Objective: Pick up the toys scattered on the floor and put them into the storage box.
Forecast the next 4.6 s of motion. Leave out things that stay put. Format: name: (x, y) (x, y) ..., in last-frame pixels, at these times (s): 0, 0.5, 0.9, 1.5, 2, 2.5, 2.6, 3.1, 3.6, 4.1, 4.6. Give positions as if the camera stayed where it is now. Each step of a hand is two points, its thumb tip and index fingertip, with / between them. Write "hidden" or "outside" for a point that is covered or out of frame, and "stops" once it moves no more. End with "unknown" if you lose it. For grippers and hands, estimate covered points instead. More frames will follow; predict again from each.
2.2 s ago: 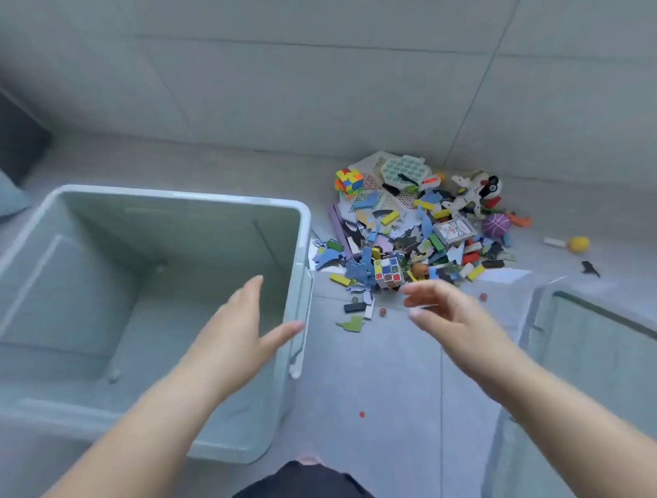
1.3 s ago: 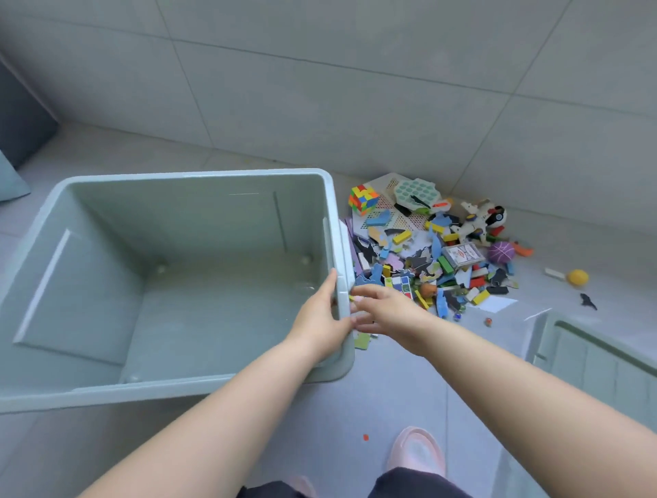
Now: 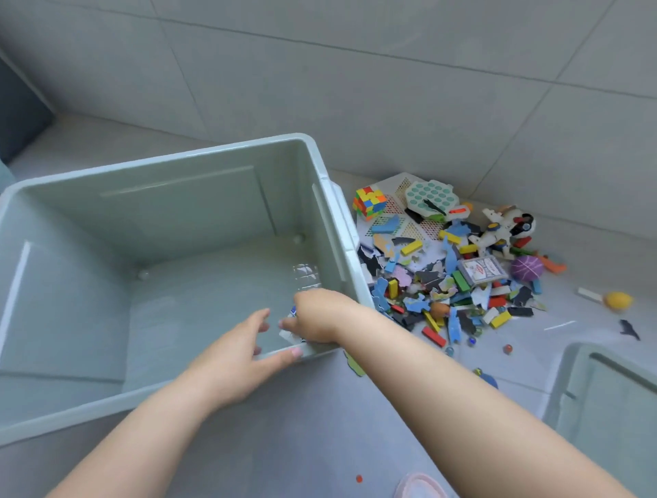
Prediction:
white-edged puzzle cube: (294, 316) (316, 325) stops
handful of flat animal pieces and blocks: hidden (434, 304) (415, 303) (428, 295) (289, 236) (273, 333) stops
small blue ball: (487, 381) (487, 381) (487, 381) (487, 381) (487, 381) (487, 381) (487, 381) (487, 381) (485, 388) (483, 394) (313, 276)
black block: hidden hidden hidden hidden hidden hidden hidden (474, 393) (463, 388) (483, 381) (299, 264)
bunch of blue and black animal cutouts: hidden hidden hidden hidden (390, 364) (390, 364) (390, 364) (390, 364) (385, 355) (390, 360) (224, 224)
left hand: (301, 347)/(271, 299) (448, 325)/(409, 279) (410, 309)/(379, 268) (445, 301)/(429, 272) (307, 231)/(284, 220) (253, 329)/(241, 321) (247, 320)/(237, 308) (416, 435)/(415, 385) (412, 395)/(409, 336) (383, 371)/(397, 339) (233, 252)/(238, 230)
right hand: (284, 318)/(298, 305) (458, 330)/(482, 287) (420, 324)/(438, 279) (429, 319)/(430, 286) (278, 275)/(279, 229) (300, 316)/(279, 309) (311, 294)/(278, 289) (499, 421)/(502, 405) (463, 383)/(471, 356) (485, 368)/(483, 362) (293, 255)/(290, 243)

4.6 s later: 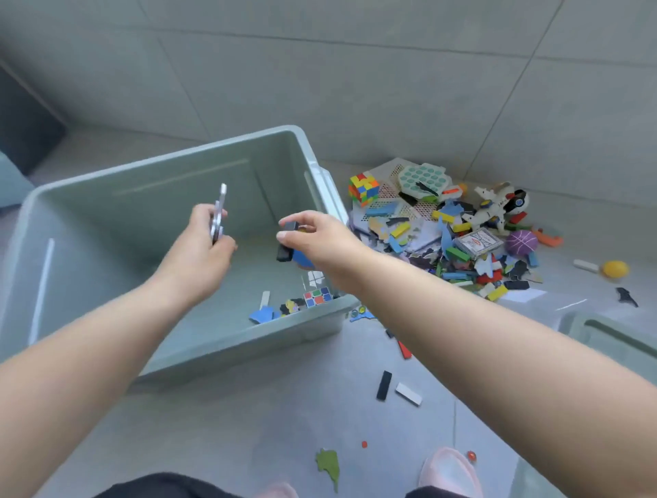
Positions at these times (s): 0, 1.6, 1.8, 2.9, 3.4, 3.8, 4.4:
small blue ball: (304, 257) (234, 329) stops
bunch of blue and black animal cutouts: (219, 214) (260, 297) stops
green animal cutout: (328, 465) (376, 410) (216, 241) hidden hidden hidden hidden
orange glass marble: (471, 457) hidden (452, 307) (279, 280) stops
white block: (409, 393) (409, 393) (409, 393) (409, 393) (434, 369) (443, 239) hidden
black block: (384, 385) (384, 385) (384, 385) (384, 385) (396, 358) (415, 315) hidden
left hand: (224, 233)/(228, 214) (365, 401)/(354, 398) (228, 252)/(206, 256) (302, 334)/(311, 320) (391, 431)/(395, 392) (432, 329)/(442, 314) (403, 301)/(426, 266)
right hand: (277, 232)/(276, 223) (461, 468)/(463, 458) (418, 322)/(427, 320) (398, 414)/(406, 362) (428, 379)/(427, 371) (436, 236)/(434, 224) (411, 276)/(412, 259)

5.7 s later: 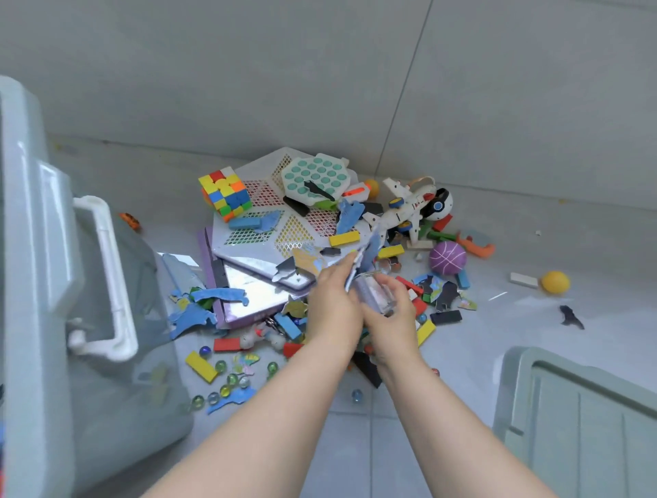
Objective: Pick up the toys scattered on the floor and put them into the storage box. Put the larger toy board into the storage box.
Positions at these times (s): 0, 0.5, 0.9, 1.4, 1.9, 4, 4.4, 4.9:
playing card box: (375, 294) (246, 190) (81, 379) outside outside outside hidden hidden
stack of flat animal cutouts: (361, 262) (150, 155) outside outside outside outside hidden hidden
white hexagonal checkers board: (279, 211) (279, 211) (279, 211) (279, 211) (279, 211) (205, 160) outside outside
right hand: (348, 302)/(366, 274) outside outside (270, 306)/(242, 292) (347, 283)/(351, 274) unknown

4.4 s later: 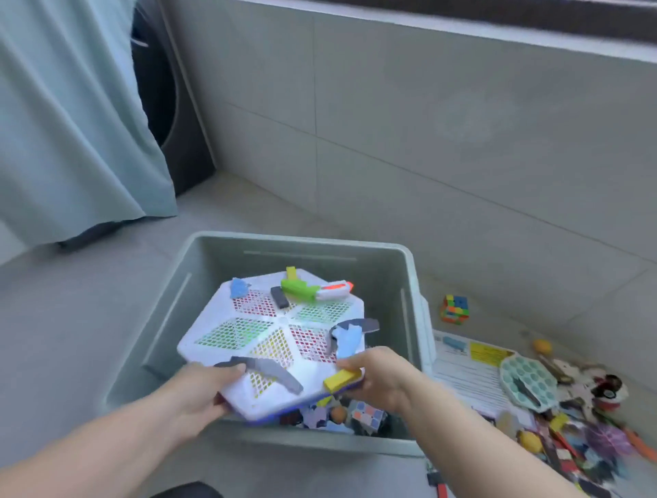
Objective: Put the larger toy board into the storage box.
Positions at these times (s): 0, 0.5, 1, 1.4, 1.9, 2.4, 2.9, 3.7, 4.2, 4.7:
white hexagonal checkers board: (275, 339) (286, 378) (289, 371) (288, 362) stops
small pink soccer ball: (492, 445) (492, 445) (492, 445) (492, 445) (492, 445) (523, 450) (575, 459) (292, 405) (292, 405) hidden
red block: hidden hidden hidden hidden (465, 447) (453, 453) (455, 442) (306, 337) (350, 376) (350, 376)
left hand: (245, 374)/(252, 361) (261, 395)/(262, 393) (317, 331)/(292, 325) (557, 483)/(545, 429) (473, 466)/(459, 404) (451, 451)/(450, 430) (456, 448)/(447, 438) (308, 357)/(300, 359) (452, 485)/(482, 478) outside/(430, 444)
right hand: (338, 372)/(334, 366) (332, 379)/(336, 390) (441, 407)/(425, 393) (546, 496)/(560, 482) (470, 455)/(485, 425) (487, 452)/(487, 414) (561, 422)/(574, 405) (406, 389)/(386, 381) outside outside/(453, 460)

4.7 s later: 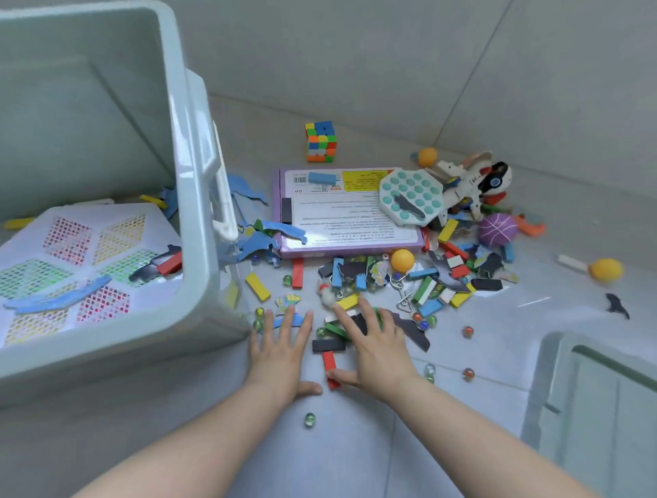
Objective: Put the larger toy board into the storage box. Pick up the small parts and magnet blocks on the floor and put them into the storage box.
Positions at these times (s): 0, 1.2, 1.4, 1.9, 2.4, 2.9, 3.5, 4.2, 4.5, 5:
green and black blocks: (332, 339) (338, 312) (388, 245) outside hidden hidden hidden hidden hidden hidden
bunch of yellow, white and green blocks: (351, 310) (377, 322) (357, 299) (253, 179) (164, 257) stops
red block: (331, 370) (331, 370) (331, 370) (331, 370) (331, 370) (341, 374) hidden hidden hidden (181, 268)
small blue animal cutout: (287, 321) (287, 321) (287, 321) (287, 321) (287, 321) hidden hidden (247, 310) (8, 334) hidden
left hand: (326, 382)/(310, 304) (308, 324)/(323, 298) (376, 266)/(379, 252) outside outside (302, 406)/(306, 319) (284, 364)/(300, 355) (273, 259)/(288, 236) outside/(0, 246) outside/(41, 412)
right hand: (326, 385)/(341, 311) (383, 330)/(376, 312) (395, 326)/(390, 310) (97, 137)/(77, 131) (33, 189)/outside (330, 386)/(343, 349) (349, 457)/(350, 440) (402, 384)/(406, 370) (176, 178)/(189, 214) (169, 166)/(142, 160)

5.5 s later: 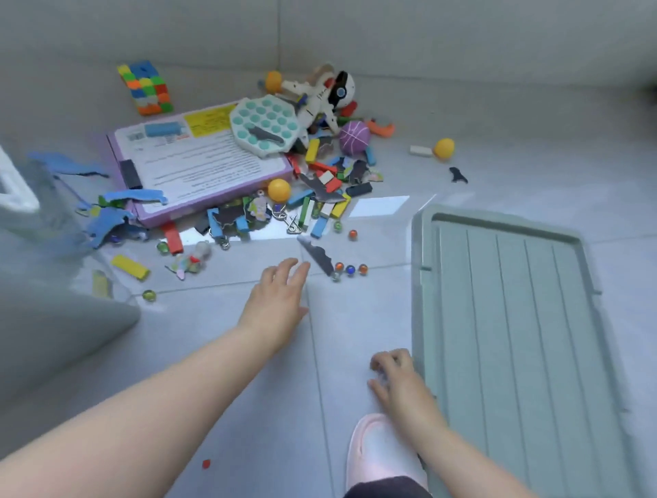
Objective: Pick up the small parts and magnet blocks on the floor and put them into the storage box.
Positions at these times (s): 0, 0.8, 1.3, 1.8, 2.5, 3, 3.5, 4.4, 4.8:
handful of glass marbles: (349, 270) (371, 273) (316, 260) (278, 299) (188, 324) (149, 349) (154, 334) (194, 312) (213, 304)
small bunch of cutouts and blue blocks: (231, 219) (231, 219) (231, 219) (231, 219) (231, 219) (231, 219) (231, 219) (256, 214) (213, 310)
left hand: (304, 307)/(306, 260) (342, 271)/(338, 258) (316, 248)/(335, 247) (276, 274)/(283, 276) (176, 305)/(186, 301) (140, 325)/(148, 313) (147, 307)/(154, 303) (187, 285)/(201, 276) (206, 276)/(220, 266)
right hand: (373, 379)/(368, 364) (369, 268)/(370, 273) (320, 267)/(304, 264) (343, 221)/(347, 217) (176, 281)/(153, 261) (124, 346)/(122, 317) (171, 249)/(174, 243) (258, 219)/(244, 203) (218, 307)/(188, 270)

